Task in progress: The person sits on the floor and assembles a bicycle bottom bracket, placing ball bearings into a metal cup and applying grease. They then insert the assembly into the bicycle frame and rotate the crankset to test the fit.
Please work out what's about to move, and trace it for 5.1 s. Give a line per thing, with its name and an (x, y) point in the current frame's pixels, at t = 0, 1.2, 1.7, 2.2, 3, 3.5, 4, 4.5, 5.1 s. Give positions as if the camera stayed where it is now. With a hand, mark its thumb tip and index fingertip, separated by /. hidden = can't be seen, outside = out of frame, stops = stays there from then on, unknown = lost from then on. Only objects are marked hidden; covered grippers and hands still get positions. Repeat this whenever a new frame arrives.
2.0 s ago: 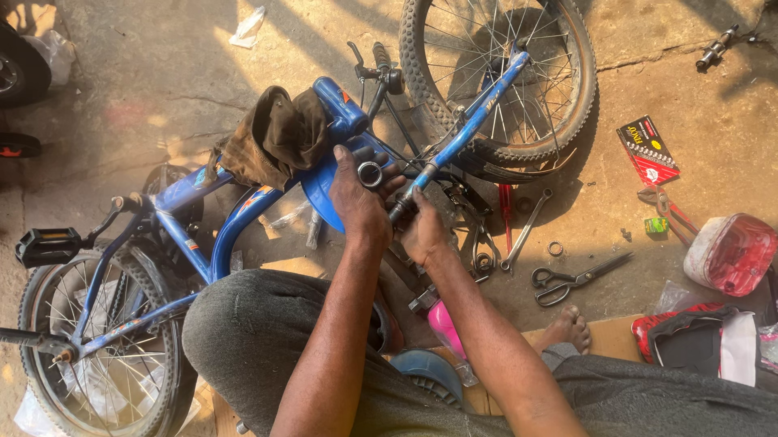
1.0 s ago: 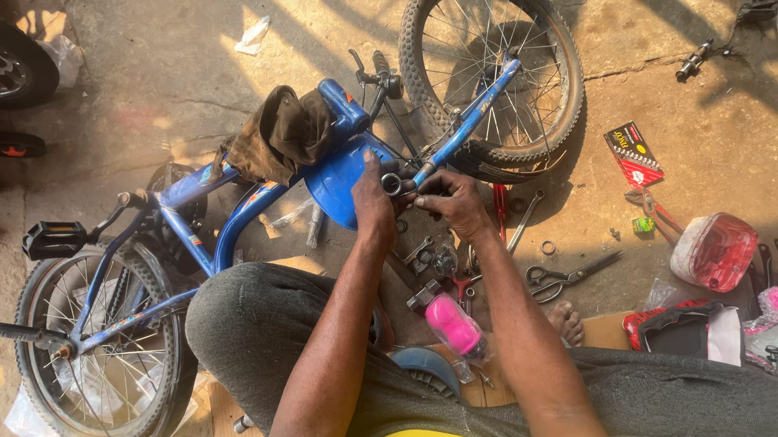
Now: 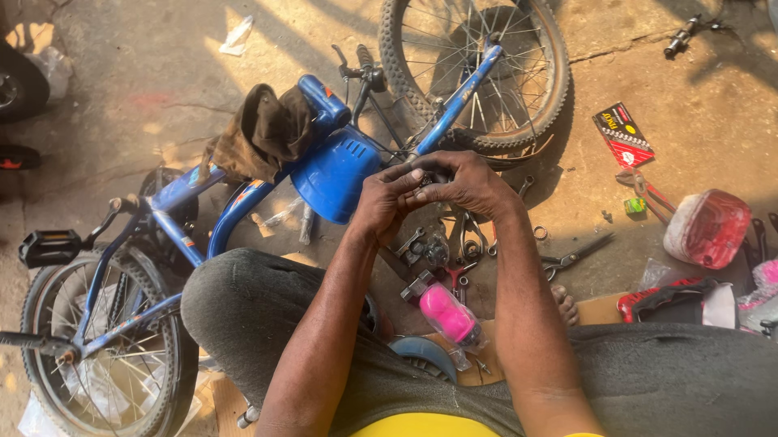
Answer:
metal bearing cup: (428, 177) (422, 184) (433, 182) (433, 189) (458, 200) (439, 201) (392, 218) (379, 208) (383, 202)
left hand: (417, 172)/(422, 165) (373, 211)/(373, 211) (377, 199)/(378, 203) (387, 215)/(373, 205) (412, 173)/(401, 171) (408, 164)/(403, 166) (376, 150)/(374, 146) (362, 158)/(354, 157) (358, 165)/(349, 162)
right hand: (420, 198)/(416, 167) (422, 201)/(424, 170) (435, 192)/(436, 167) (429, 203)/(434, 173) (455, 211)/(462, 188) (434, 207)/(439, 187) (384, 224)/(382, 211) (374, 209)/(378, 191) (387, 207)/(354, 192)

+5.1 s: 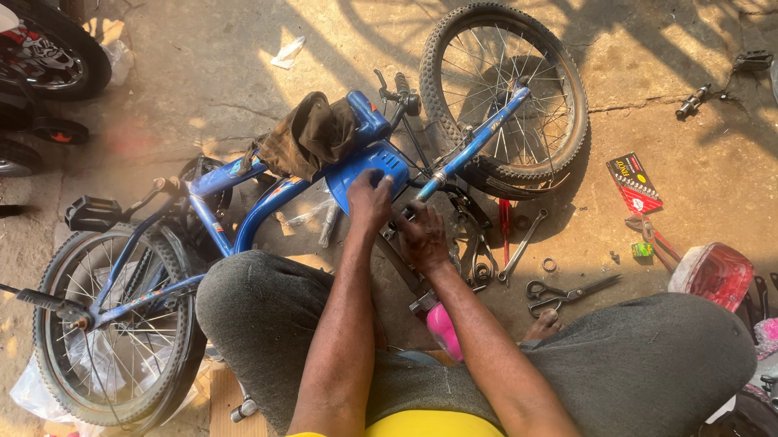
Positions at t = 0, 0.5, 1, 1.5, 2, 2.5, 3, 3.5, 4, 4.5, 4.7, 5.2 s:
blue fork with front wheel: (498, 118) (500, 117) (499, 116) (503, 109) (503, 108) (501, 101) (496, 103) (496, 83) (492, 67) (500, 69) stops
blue plastic basket: (362, 172) (362, 172) (362, 172) (362, 172) (362, 172) (362, 172) (362, 172) (382, 180) (416, 193) (405, 177) (406, 180) (411, 184)
black handlebar with brake levers: (397, 118) (397, 118) (397, 118) (397, 118) (397, 118) (397, 118) (397, 118) (401, 122) (523, 142) (531, 150) (534, 151) (439, 135)
left hand: (389, 176)/(380, 173) (402, 185)/(395, 179) (411, 214)/(408, 210) (427, 205)/(417, 208) (438, 205)/(422, 213) (440, 199)/(431, 206) (452, 182)/(440, 192) (451, 159)/(454, 169) (465, 117)/(460, 132) (457, 138)/(464, 150) (461, 139)/(467, 151) (412, 127)/(414, 134)
right hand: (409, 218)/(382, 199) (431, 202)/(439, 181) (483, 170)/(469, 155) (489, 171)/(493, 161) (482, 171)/(485, 162) (481, 182)/(488, 146) (481, 181)/(484, 180) (481, 154)/(483, 140) (476, 151)/(474, 137) (480, 149)/(489, 123) (468, 148)/(496, 113) (468, 129)/(472, 98)

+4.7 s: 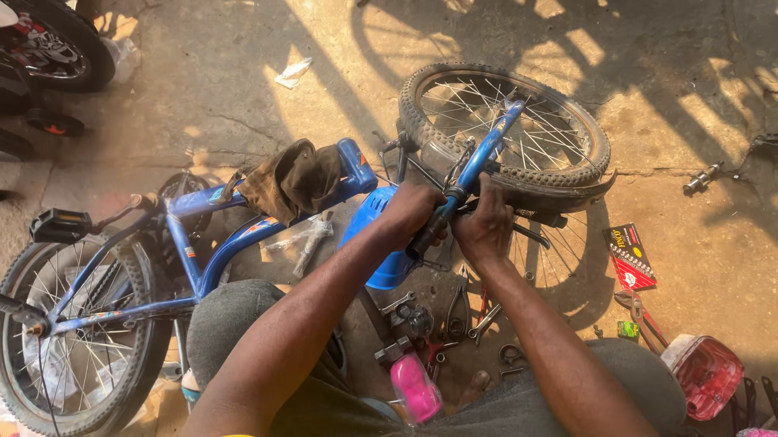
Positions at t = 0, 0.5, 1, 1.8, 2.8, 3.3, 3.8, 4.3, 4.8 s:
blue bicycle frame with rear wheel: (194, 203) (194, 203) (194, 203) (205, 198) (268, 201) (265, 208) (267, 210) (268, 205) (269, 202)
blue fork with front wheel: (498, 130) (499, 132) (499, 129) (500, 125) (515, 131) (505, 137) stops
blue plastic basket: (377, 237) (384, 239) (383, 239) (379, 233) (401, 223) (391, 231) stops
brown rag: (292, 181) (292, 181) (294, 161) (316, 178) stops
black handlebar with brake levers: (523, 215) (428, 181) (425, 175) (419, 172) hidden hidden hidden hidden hidden
left hand: (443, 199)/(448, 211) (392, 180)/(395, 186) (310, 161)/(285, 160) (327, 184)/(320, 181) (359, 290)/(361, 282) (363, 306)/(363, 302) (358, 310)/(362, 299) (357, 301)/(357, 294) (366, 292)/(374, 279)
right hand: (452, 205)/(484, 176) (454, 185)/(462, 156) (449, 184)/(459, 164) (445, 184)/(455, 167) (471, 187)/(466, 186) (456, 200)/(454, 198) (457, 200)/(451, 200) (455, 202)/(449, 202) (461, 207)/(450, 197)

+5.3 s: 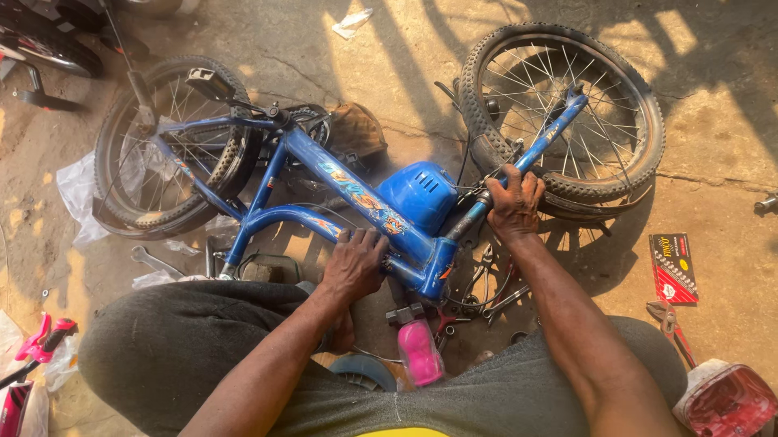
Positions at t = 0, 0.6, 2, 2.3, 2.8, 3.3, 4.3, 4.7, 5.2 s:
blue bicycle frame with rear wheel: (306, 151) (306, 154) outside outside (164, 10) (167, 17) (166, 19) outside outside
blue fork with front wheel: (557, 125) (555, 126) (541, 116) (531, 93) (511, 100) (513, 117) (527, 130) (560, 113) (567, 79)
blue plastic basket: (416, 198) (415, 199) (344, 132) (350, 125) (318, 140) (346, 154) (357, 213) (391, 177) (392, 131)
black handlebar with brake levers: hidden hidden (405, 262) (406, 260) (405, 263) (405, 263) (405, 276) (406, 280) (423, 274)
left hand: (383, 270)/(382, 236) (302, 203)/(321, 195) outside outside outside outside outside outside outside
right hand: (497, 195)/(489, 187) (490, 194)/(484, 190) (460, 77)/(475, 45) (443, 64)/(455, 22) (435, 91)/(465, 24) (455, 142)/(468, 125) (485, 174)/(490, 164) (517, 152)/(514, 144) (522, 131)/(523, 118)

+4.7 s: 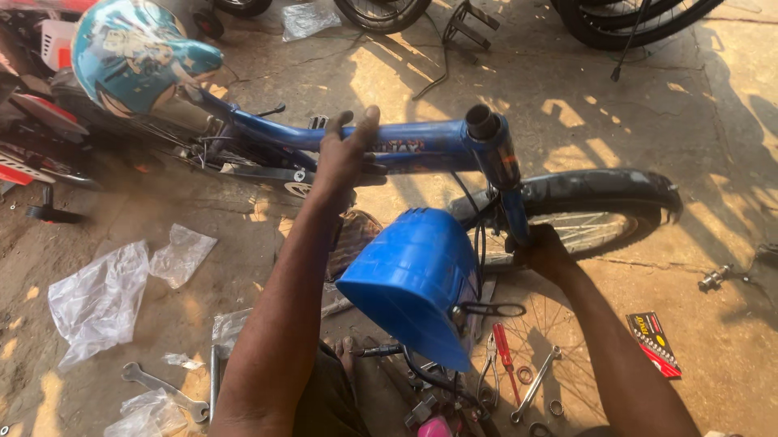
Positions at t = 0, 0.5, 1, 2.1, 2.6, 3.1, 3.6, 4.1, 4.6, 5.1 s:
blue bicycle frame with rear wheel: (289, 143) (309, 111) (331, 102) (329, 106) (331, 109) (315, 112) (304, 125) (317, 111) (328, 106) (340, 123)
blue fork with front wheel: (547, 225) (550, 201) (559, 189) (559, 189) (559, 194) (526, 174) (522, 262) (536, 225) (539, 226) (549, 220)
blue plastic basket: (416, 282) (419, 244) (428, 228) (445, 256) (428, 271) (535, 285) (659, 158) (627, 68) (627, 68) (611, 48)
black handlebar with brake levers: (432, 379) (451, 372) (496, 347) (555, 299) (509, 297) (570, 330) (650, 373) (678, 255) (678, 255) (671, 188)
left hand: (372, 112)/(350, 114) (413, 91)/(403, 73) (446, 86)/(422, 50) (462, 104)/(429, 68) (459, 127)/(426, 85) (449, 131)/(413, 102) (439, 167)/(406, 138) (458, 132)/(426, 114) (470, 131)/(440, 106) (481, 147)/(440, 141)
right hand: (514, 253)/(510, 248) (517, 238)/(517, 228) (564, 250)/(576, 245) (446, 245)/(441, 237) (480, 254)/(467, 248) (533, 256)/(505, 254) (541, 237)/(524, 259) (552, 235)/(580, 190) (483, 252)/(500, 238) (494, 240)/(511, 223)

